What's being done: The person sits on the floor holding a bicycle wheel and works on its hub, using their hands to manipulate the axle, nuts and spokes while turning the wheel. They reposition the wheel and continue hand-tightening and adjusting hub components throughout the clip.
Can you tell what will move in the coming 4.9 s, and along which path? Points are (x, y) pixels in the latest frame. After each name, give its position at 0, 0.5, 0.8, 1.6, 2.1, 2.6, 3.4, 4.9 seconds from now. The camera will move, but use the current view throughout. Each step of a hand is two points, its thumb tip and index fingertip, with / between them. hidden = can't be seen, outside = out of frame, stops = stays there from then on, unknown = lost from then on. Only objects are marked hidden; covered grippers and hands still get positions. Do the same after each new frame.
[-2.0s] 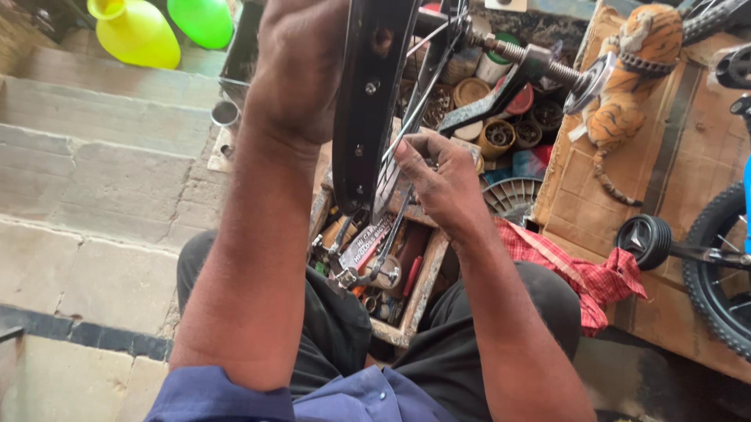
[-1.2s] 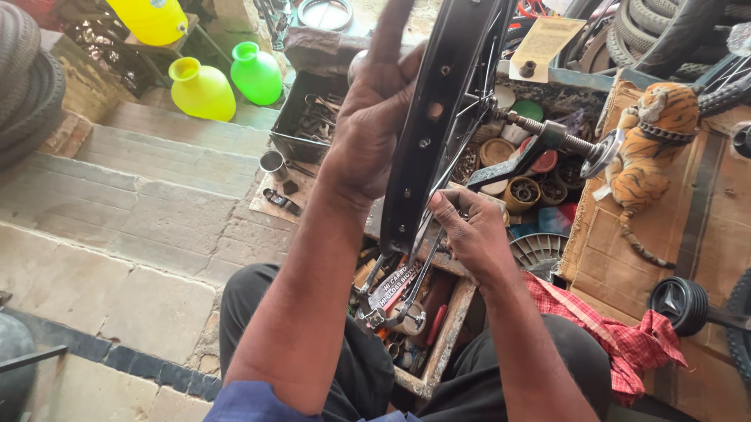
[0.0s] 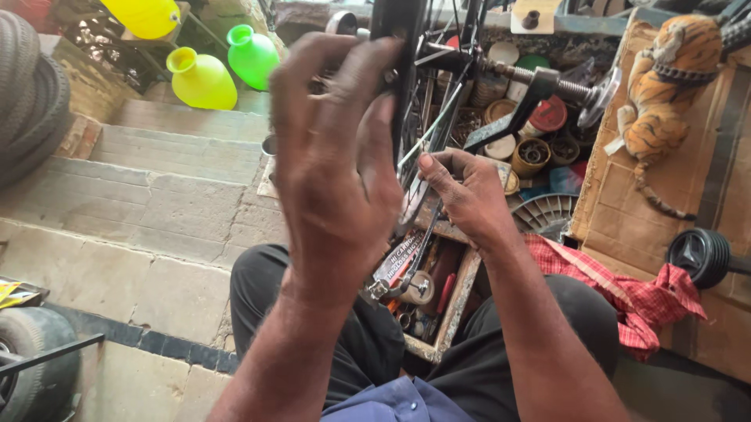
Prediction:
black spoked bicycle wheel: (420, 70) (420, 87) (418, 90) (418, 90) (426, 57) (425, 46) (409, 72) (419, 91)
left hand: (386, 101)/(388, 62) (378, 95)/(383, 64) (377, 92)/(383, 70) (391, 81)/(393, 52) (395, 72)/(394, 48) (400, 77)/(395, 34) (390, 126)/(383, 91) (406, 44)/outside
right hand: (422, 160)/(420, 169) (421, 159)/(420, 167) (423, 160)/(422, 168) (424, 160)/(423, 170) (426, 158)/(427, 169) (428, 163)/(428, 170) (441, 148)/(441, 158) (432, 162)/(435, 160)

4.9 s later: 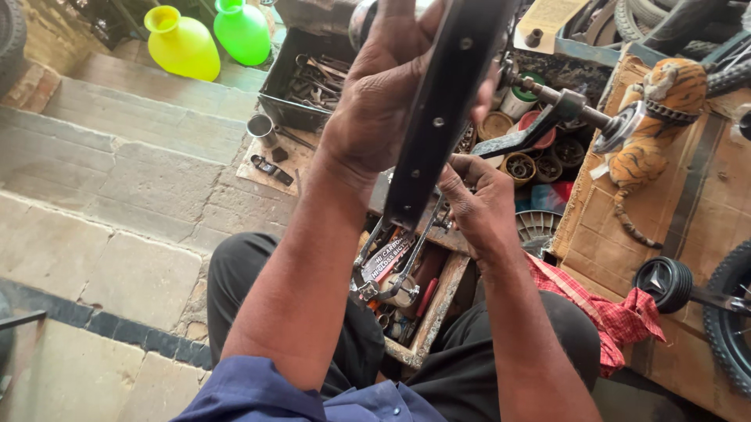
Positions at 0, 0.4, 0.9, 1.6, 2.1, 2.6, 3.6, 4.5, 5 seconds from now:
black spoked bicycle wheel: (448, 94) (447, 100) (444, 99) (474, 104) (474, 106) (471, 104) (455, 107) (462, 113) (462, 112)
left hand: (447, 42)/outside (447, 42)/outside (456, 33)/(467, 11) (482, 20)/(486, 47) (480, 20)/(489, 39) (474, 19)/(478, 34) (454, 42)/(469, 57) (476, 80)/(495, 55) (478, 80)/(480, 66)
right hand: (436, 166)/(435, 164) (438, 165)/(436, 165) (433, 168)/(436, 165) (442, 183)/(443, 176) (443, 180)/(447, 176) (441, 175)/(441, 164) (447, 167)/(443, 166) (454, 167)/(446, 162) (452, 168)/(445, 160)

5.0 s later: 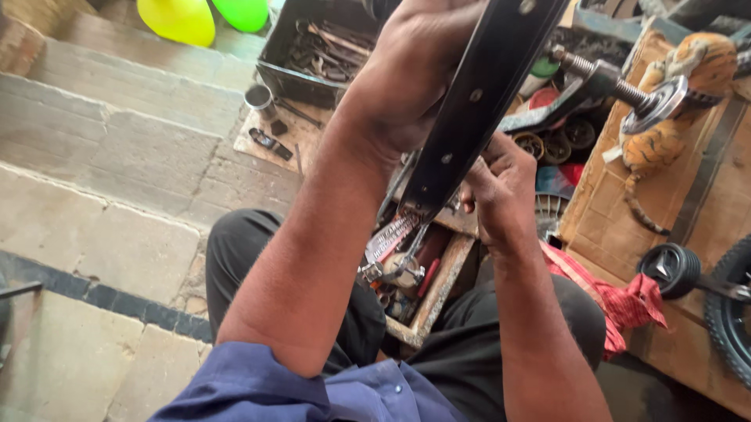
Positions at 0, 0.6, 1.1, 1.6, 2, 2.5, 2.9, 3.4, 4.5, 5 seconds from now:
black spoked bicycle wheel: (483, 84) (473, 94) (474, 96) (469, 94) (468, 94) (479, 98) (481, 95) (484, 92) (461, 92) (474, 92)
left hand: (504, 48)/(507, 31) (447, 37)/(452, 11) (467, 20)/(479, 28) (457, 72)/(463, 7) (484, 56)/(498, 41) (516, 58)/(533, 58) (497, 36)/(508, 37) (494, 17)/(514, 15) (494, 42)/(504, 37) (495, 6)/(493, 14)
right hand: (463, 146)/(455, 138) (467, 142)/(456, 136) (468, 149)/(457, 138) (480, 138)/(467, 137) (439, 152)/(441, 145) (450, 159)/(456, 159) (452, 157)/(454, 159) (452, 155)/(456, 158) (443, 152)/(440, 136) (457, 150)/(450, 134)

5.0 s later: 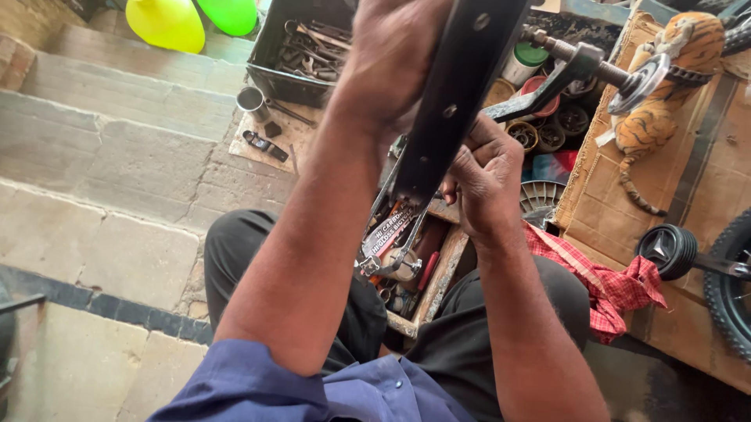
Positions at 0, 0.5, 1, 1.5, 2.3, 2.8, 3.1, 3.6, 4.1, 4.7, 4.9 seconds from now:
black spoked bicycle wheel: (460, 82) (474, 77) (471, 80) (472, 73) (444, 79) (441, 87) (458, 43) (464, 73) (462, 78) (427, 101) (434, 87)
left hand: outside/(474, 2) (491, 7)/(478, 10) outside/(477, 2) outside outside outside/(444, 12) (425, 52)/(426, 56) (432, 57)/(450, 31) (443, 52)/(447, 0) (396, 38)/(406, 27) (417, 33)/(444, 15)
right hand: (446, 140)/(439, 125) (458, 126)/(448, 114) (457, 129)/(444, 117) (454, 133)/(445, 121) (444, 134)/(431, 129) (444, 136)/(434, 129) (450, 127)/(437, 124) (448, 119)/(433, 119) (448, 117)/(432, 119) (471, 107)/(447, 115) (463, 109)/(446, 121)

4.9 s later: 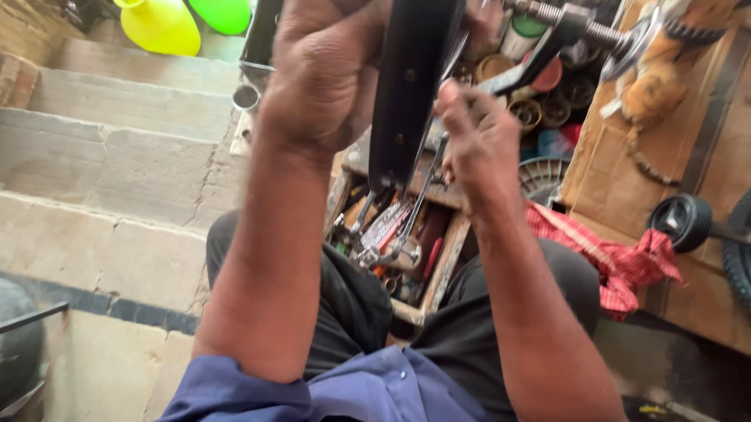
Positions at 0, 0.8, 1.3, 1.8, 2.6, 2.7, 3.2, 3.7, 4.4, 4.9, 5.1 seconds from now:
black spoked bicycle wheel: (413, 70) (464, 46) (474, 48) (481, 49) (483, 48) (485, 51) (443, 74) (382, 84) (365, 83) (320, 80) (319, 83)
round metal spoke wrench: hidden hidden hidden hidden hidden hidden hidden (468, 98) (452, 133) (441, 108) (443, 108)
left hand: (389, 15)/outside outside (485, 1)/outside outside (499, 13)/outside (491, 15)/outside (433, 3)/(443, 11) (307, 160)/(315, 85) (343, 184)/(341, 151) (363, 193)/(362, 176) (354, 189)/(351, 167)
right hand: (453, 91)/(438, 104) (437, 132)/(429, 121) (442, 137)/(439, 133) (446, 139)/(446, 137) (448, 141)/(448, 136) (446, 139)/(444, 138) (498, 81)/(487, 96) (463, 104)/(470, 69) (460, 118)/(455, 108) (450, 102)/(441, 89) (453, 100)/(443, 94)

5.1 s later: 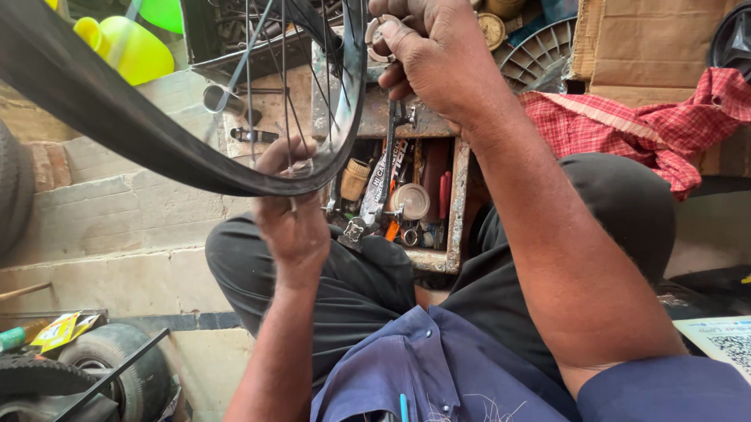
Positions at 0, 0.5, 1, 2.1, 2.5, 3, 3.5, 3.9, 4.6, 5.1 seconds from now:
black spoked bicycle wheel: (223, 76) (230, 93) (239, 97) (263, 90) (260, 85) (243, 84) (241, 83) (249, 86) (241, 80) (219, 71)
round metal spoke wrench: (379, 35) (389, 37) (400, 37) (357, 113) (359, 113) (348, 119) (356, 121) (363, 105) (357, 109) (334, 123)
left hand: (311, 172)/(305, 147) (282, 181)/(263, 149) (298, 171)/(306, 150) (344, 159)/(329, 135) (342, 158)/(328, 139) (340, 156)/(329, 137) (341, 154)/(324, 132) (345, 155)/(333, 136) (342, 155)/(330, 137) (336, 153)/(322, 129)
right hand: (385, 21)/(374, 17) (403, 20)/(393, 33) (414, 16)/(403, 26) (363, 110)/(353, 90) (364, 115)/(355, 93) (334, 110)/(333, 96) (357, 139)/(332, 106) (370, 118)/(340, 85) (361, 106)/(353, 89) (338, 122)/(323, 102)

